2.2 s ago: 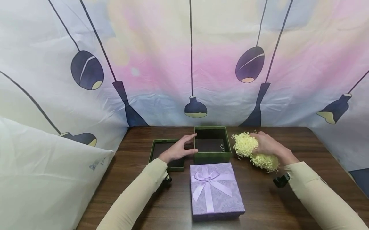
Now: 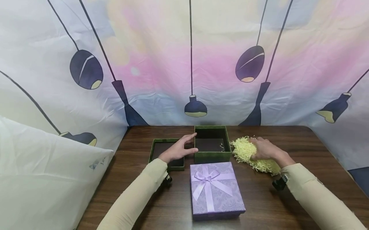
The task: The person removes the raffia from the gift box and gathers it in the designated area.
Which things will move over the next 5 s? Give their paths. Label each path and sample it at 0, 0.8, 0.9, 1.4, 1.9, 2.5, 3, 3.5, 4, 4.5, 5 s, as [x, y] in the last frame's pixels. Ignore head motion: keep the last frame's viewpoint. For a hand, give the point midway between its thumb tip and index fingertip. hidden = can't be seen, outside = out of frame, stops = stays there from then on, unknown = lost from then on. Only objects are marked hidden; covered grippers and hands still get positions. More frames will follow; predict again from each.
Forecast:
left hand: [193, 141] [191, 141] [191, 142] [189, 143] [188, 148] [184, 155] [184, 160] [184, 165] [187, 171] [188, 176] [188, 176]
right hand: [246, 150] [246, 150] [246, 149] [246, 147] [243, 147] [238, 151] [236, 157] [234, 164] [231, 167] [228, 169] [228, 172]

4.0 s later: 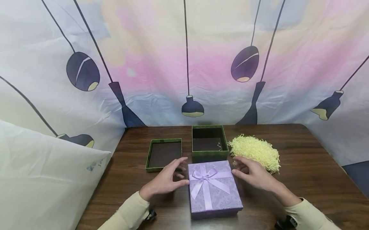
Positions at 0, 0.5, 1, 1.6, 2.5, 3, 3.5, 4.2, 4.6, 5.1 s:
purple gift box lid with bow: [213, 186] [214, 186] [214, 186] [215, 188] [215, 188] [215, 188] [215, 186] [215, 185] [212, 181] [208, 176]
right hand: [228, 165] [226, 168] [225, 170] [227, 172] [227, 173] [227, 172] [228, 170] [228, 168] [226, 164] [221, 159]

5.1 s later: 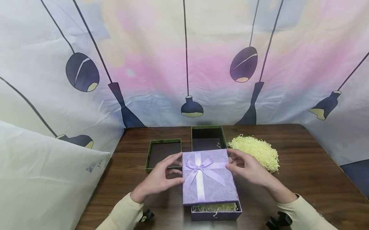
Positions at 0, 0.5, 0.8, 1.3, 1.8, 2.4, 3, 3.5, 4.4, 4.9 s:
purple gift box lid with bow: [208, 176] [200, 171] [195, 166] [188, 163] [177, 155] [173, 152] [167, 161] [166, 167] [156, 180] [153, 186]
left hand: [180, 166] [173, 162] [167, 159] [160, 157] [148, 151] [143, 151] [137, 161] [136, 172] [126, 186] [124, 192]
right hand: [221, 159] [214, 152] [210, 150] [204, 146] [197, 143] [192, 148] [185, 162] [183, 170] [173, 181] [169, 189]

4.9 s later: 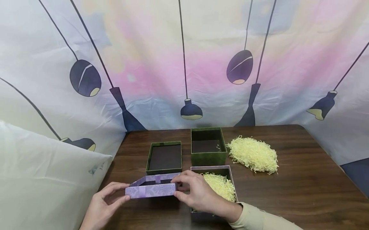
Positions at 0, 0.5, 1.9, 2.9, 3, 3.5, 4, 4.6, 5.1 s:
purple gift box lid with bow: [153, 186] [153, 189] [163, 201] stops
left hand: [124, 193] [126, 195] [129, 202] [151, 185] [153, 185] [165, 181] [178, 180] [187, 181] [191, 184]
right hand: [168, 189] [168, 193] [170, 197] [187, 183] [189, 183] [193, 184] [195, 187] [194, 195] [194, 196]

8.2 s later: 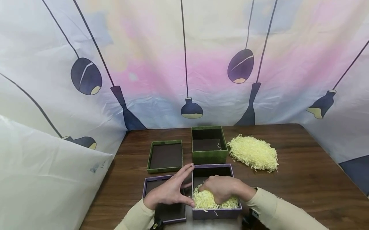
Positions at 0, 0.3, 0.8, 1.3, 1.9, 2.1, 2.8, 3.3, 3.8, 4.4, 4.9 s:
yellow raffia bundle: [214, 199] [215, 198] [214, 197] [214, 191] [216, 187] [216, 185] [229, 177] [244, 172] [261, 174] [270, 183] [273, 186]
right hand: [205, 197] [205, 195] [205, 191] [206, 180] [210, 175] [211, 172] [225, 165] [240, 159] [258, 157] [264, 168] [267, 172]

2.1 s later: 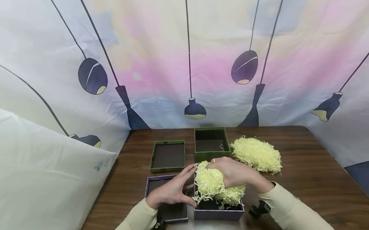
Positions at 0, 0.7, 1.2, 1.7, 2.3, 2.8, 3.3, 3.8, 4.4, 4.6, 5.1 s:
yellow raffia bundle: [218, 185] [231, 177] [246, 173] [264, 176] [273, 185] [276, 188] [278, 191] [278, 195] [276, 199] [275, 201] [275, 205]
right hand: [214, 172] [227, 166] [243, 160] [261, 158] [267, 170] [270, 174] [273, 176] [274, 180] [270, 187] [270, 190] [270, 195]

